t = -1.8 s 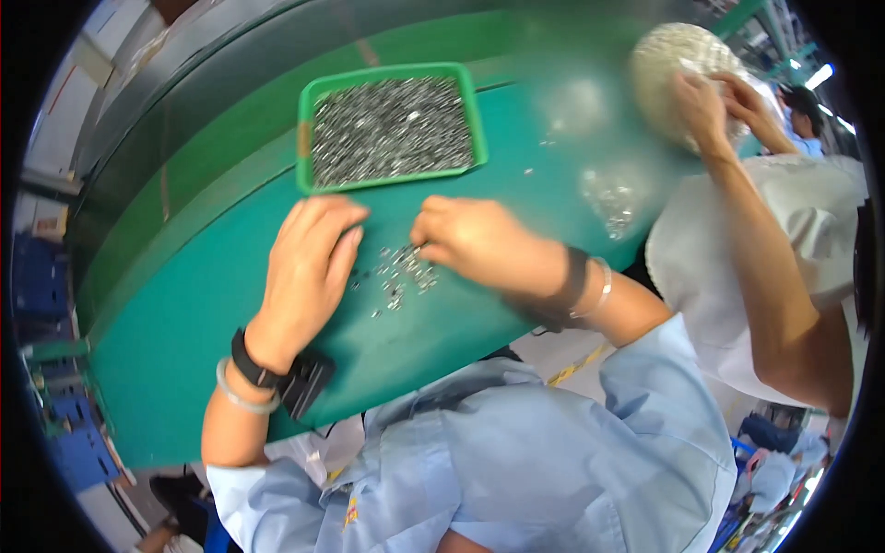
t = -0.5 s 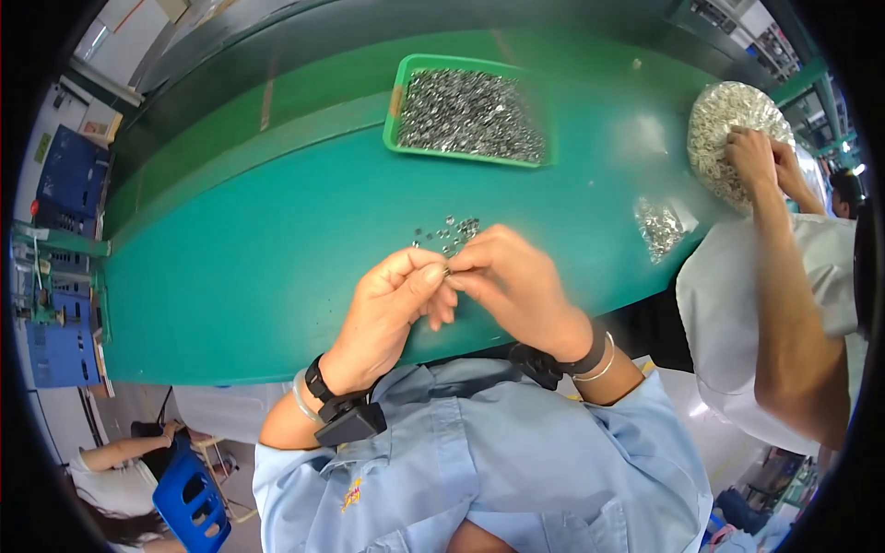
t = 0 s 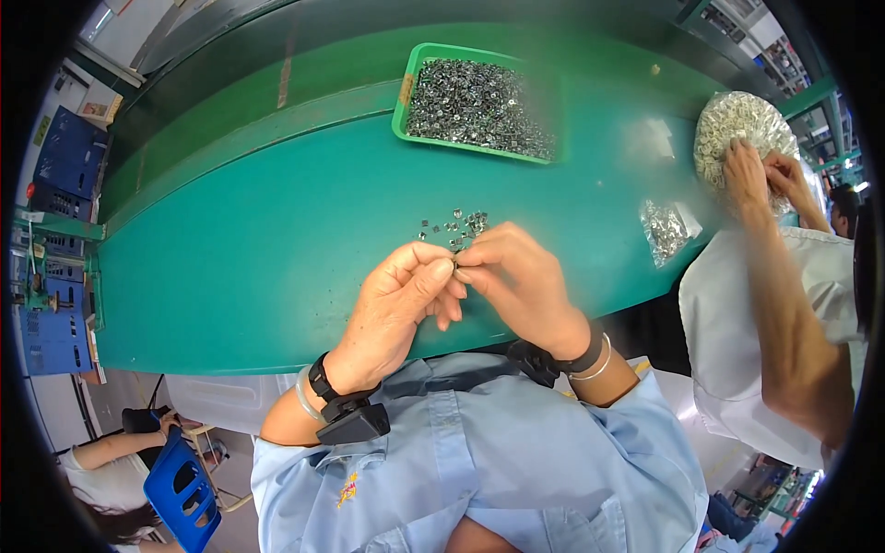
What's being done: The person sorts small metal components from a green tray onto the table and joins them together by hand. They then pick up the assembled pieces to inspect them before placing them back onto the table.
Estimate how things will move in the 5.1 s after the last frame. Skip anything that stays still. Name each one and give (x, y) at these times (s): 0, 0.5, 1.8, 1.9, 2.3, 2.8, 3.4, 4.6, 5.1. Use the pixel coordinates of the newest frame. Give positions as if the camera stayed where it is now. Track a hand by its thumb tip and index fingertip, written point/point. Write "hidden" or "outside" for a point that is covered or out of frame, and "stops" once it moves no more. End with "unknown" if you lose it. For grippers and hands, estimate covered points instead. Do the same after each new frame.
small metal component: (455, 264) (437, 294) (451, 300) (454, 302) (486, 198) hidden hidden hidden hidden
small metal component: hidden hidden hidden hidden hidden (475, 217) (445, 282) (451, 288) (462, 294)
left hand: (436, 261)/(450, 268) (430, 286)/(434, 293) (432, 292)/(443, 297) (437, 293)/(445, 299) (428, 277)/(443, 275) (423, 284)/(436, 280) (432, 279)/(441, 283) (441, 287)/(440, 296) (440, 285)/(454, 294)
right hand: (459, 275)/(461, 261) (448, 302)/(449, 285) (458, 303)/(462, 294) (459, 305)/(463, 295) (490, 206)/(492, 195) (488, 220)/(485, 208) (455, 292)/(457, 274) (461, 300)/(462, 287) (469, 300)/(474, 287)

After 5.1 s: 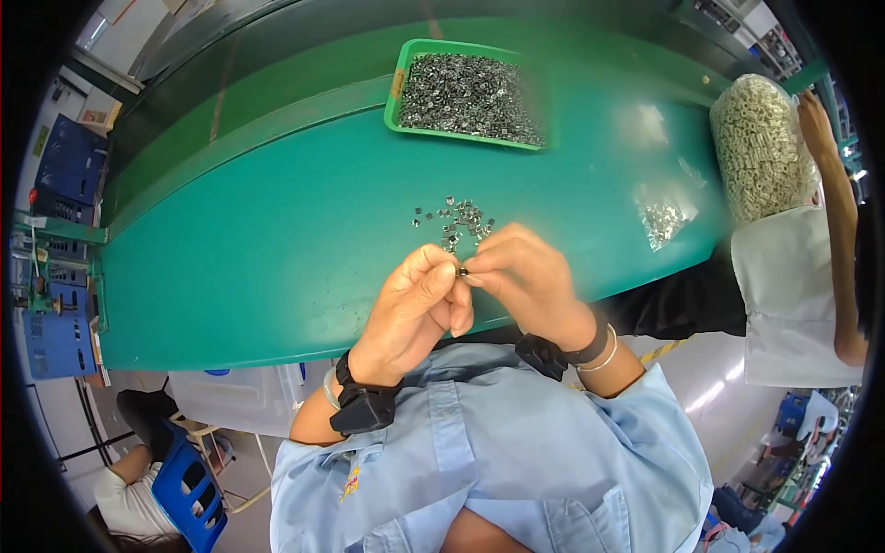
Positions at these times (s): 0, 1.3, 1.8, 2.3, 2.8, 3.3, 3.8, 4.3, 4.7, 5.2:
small metal component: hidden hidden hidden hidden (485, 233) (445, 261) (444, 269) (445, 270) (446, 275) (457, 288)
left hand: (440, 263)/(454, 272) (428, 261)/(442, 258) (428, 261)/(441, 260) (427, 262)/(440, 260) (449, 259)/(459, 256) (429, 256)/(457, 263) (427, 262)/(448, 273) (431, 268)/(446, 270) (430, 271)/(445, 272) (439, 282)/(451, 285)
right hand: (469, 279)/(474, 266) (474, 210)/(478, 202) (482, 209)/(483, 201) (504, 210)/(504, 202) (496, 242)/(495, 232) (461, 277)/(458, 254) (456, 276)/(456, 257) (454, 276)/(456, 260) (456, 279)/(459, 268) (464, 295)/(467, 282)

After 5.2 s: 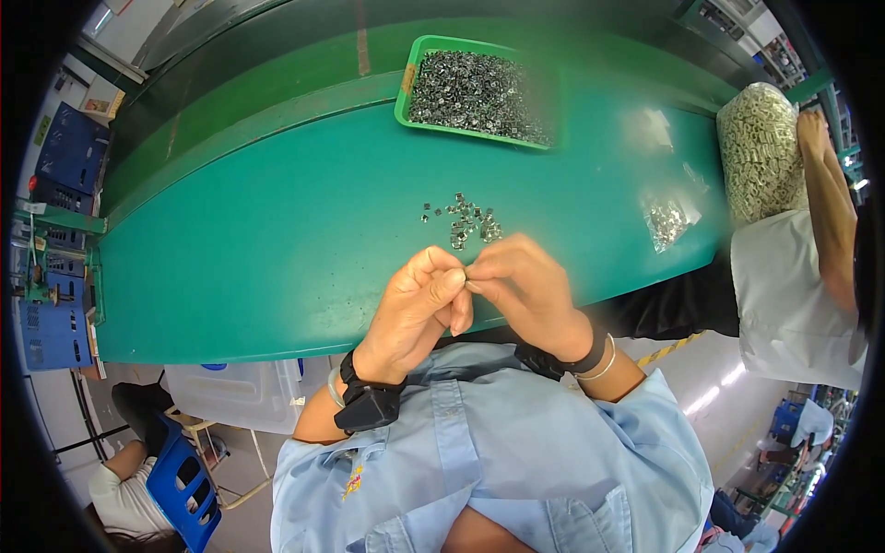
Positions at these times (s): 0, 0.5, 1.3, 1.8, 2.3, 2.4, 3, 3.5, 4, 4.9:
small metal component: (466, 278) (468, 277) (508, 146) hidden hidden hidden hidden hidden hidden hidden
small metal component: hidden hidden hidden (489, 221) (471, 262) (472, 262) (470, 268) (477, 275) (474, 281) hidden
left hand: (449, 271)/(460, 274) (447, 265)/(462, 275) (437, 256)/(452, 255) (450, 255)/(464, 253) (456, 261)/(472, 261) (457, 262)/(473, 264) (456, 265)/(466, 269) (462, 269)/(469, 277) (454, 269)/(466, 278) (440, 265)/(455, 262)
right hand: (472, 285)/(476, 271) (475, 284)/(481, 273) (518, 157)/(517, 146) (502, 230)/(498, 216) (482, 273)/(481, 254) (481, 271)/(482, 255) (478, 276)/(480, 262) (483, 281)/(485, 268) (482, 289)/(487, 278) (504, 212)/(499, 200)

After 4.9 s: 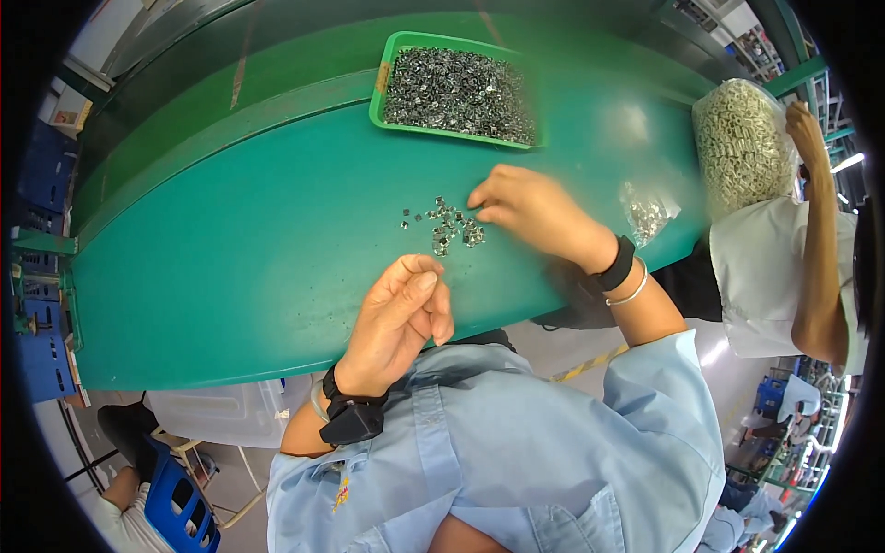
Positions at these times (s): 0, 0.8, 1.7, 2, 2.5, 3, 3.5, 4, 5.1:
small metal component: hidden (461, 244) (452, 279) (458, 283) (458, 287) (476, 215) hidden hidden hidden
small metal component: hidden hidden hidden hidden hidden hidden (446, 202) (459, 240) (463, 254)
left hand: (425, 273)/(440, 268) (436, 256)/(452, 255) (437, 277)/(447, 280) (443, 279)/(451, 284) (437, 278)/(451, 291) (430, 262)/(450, 258) (427, 273)/(444, 265) (444, 247)/(457, 242) (450, 259)/(462, 257)
right hand: (486, 213)/(480, 201) (476, 250)/(474, 234) (461, 289)/(462, 276) (464, 293)/(466, 277) (465, 294)/(468, 284) (478, 218)/(481, 205) (457, 202)/(449, 191) (469, 245)/(470, 230) (469, 261)/(473, 244)

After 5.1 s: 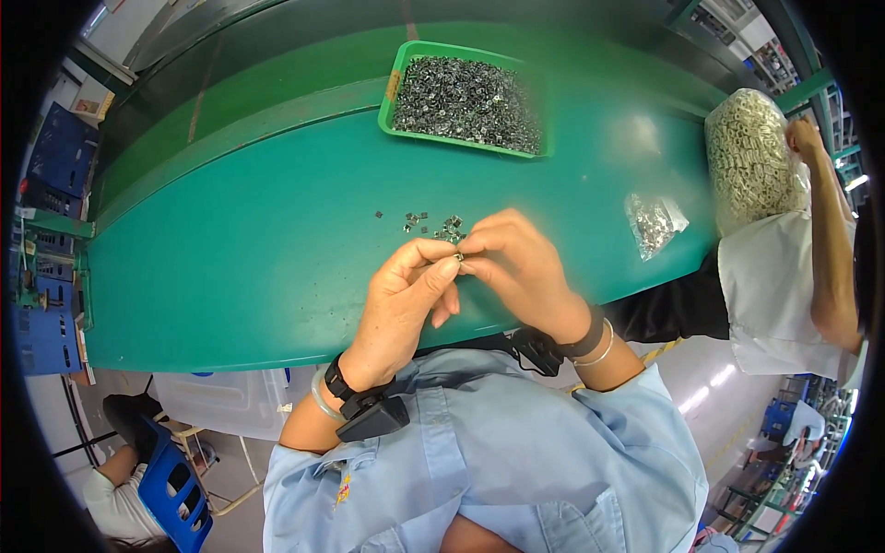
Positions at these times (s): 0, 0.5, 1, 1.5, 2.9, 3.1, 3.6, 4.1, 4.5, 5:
small metal component: (459, 257) (455, 271) (454, 288) (456, 291) hidden hidden hidden hidden hidden hidden
small metal component: hidden hidden hidden hidden (459, 222) (469, 215) (458, 243) (457, 241) (447, 245) (443, 241)
left hand: (445, 261)/(459, 260) (442, 269)/(453, 269) (438, 283)/(447, 288) (438, 285)/(448, 293) (420, 272)/(433, 270) (424, 273)/(436, 268) (436, 239)/(443, 232) (451, 246)/(457, 240) (435, 242)/(448, 241) (432, 242)/(444, 241)
right hand: (465, 264)/(469, 247) (461, 276)/(464, 264) (462, 295)/(462, 279) (461, 299)/(467, 286) (473, 224)/(470, 210) (478, 227)/(477, 213) (469, 250)/(469, 237) (466, 251)/(467, 235) (456, 252)/(459, 235) (451, 249)/(455, 235)

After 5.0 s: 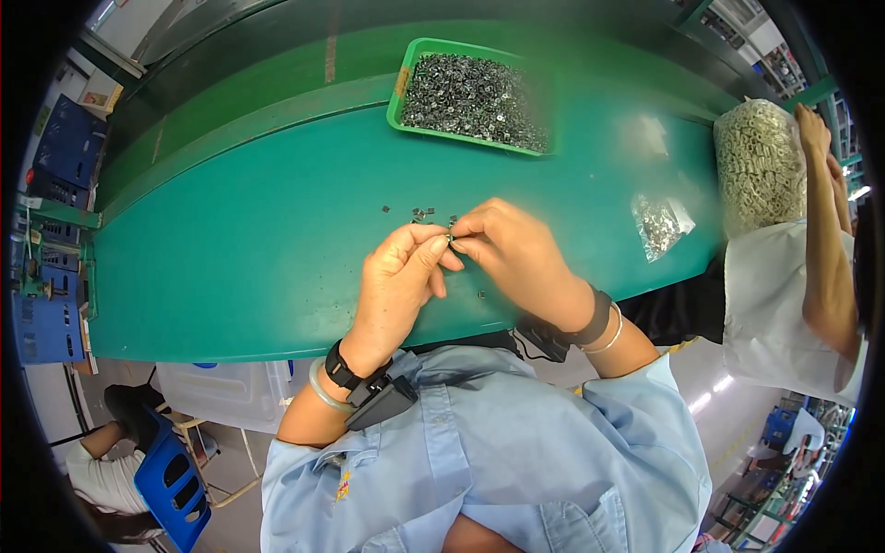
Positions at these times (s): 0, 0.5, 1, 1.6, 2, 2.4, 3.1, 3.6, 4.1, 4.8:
small metal component: (449, 238) (455, 235) (455, 246) (451, 264) (458, 271) (454, 278) (460, 281) (486, 212) hidden hidden
small metal component: hidden hidden hidden hidden hidden hidden hidden hidden (429, 206) (435, 269)
left hand: (438, 239)/(450, 238) (428, 234)/(437, 232) (444, 245)/(453, 248) (437, 259)/(449, 260) (442, 266)/(453, 270) (434, 271)/(447, 275) (438, 273)/(449, 282) (423, 265)/(437, 259) (407, 274)/(420, 265) (416, 268)/(435, 273)
right hand: (458, 246)/(462, 232) (463, 245)/(467, 230) (461, 251)/(466, 238) (458, 272)/(461, 257) (463, 278)/(469, 265) (460, 286)/(468, 275) (463, 286)/(469, 278) (494, 201)/(493, 193) (442, 202)/(442, 189) (447, 276)/(446, 263)

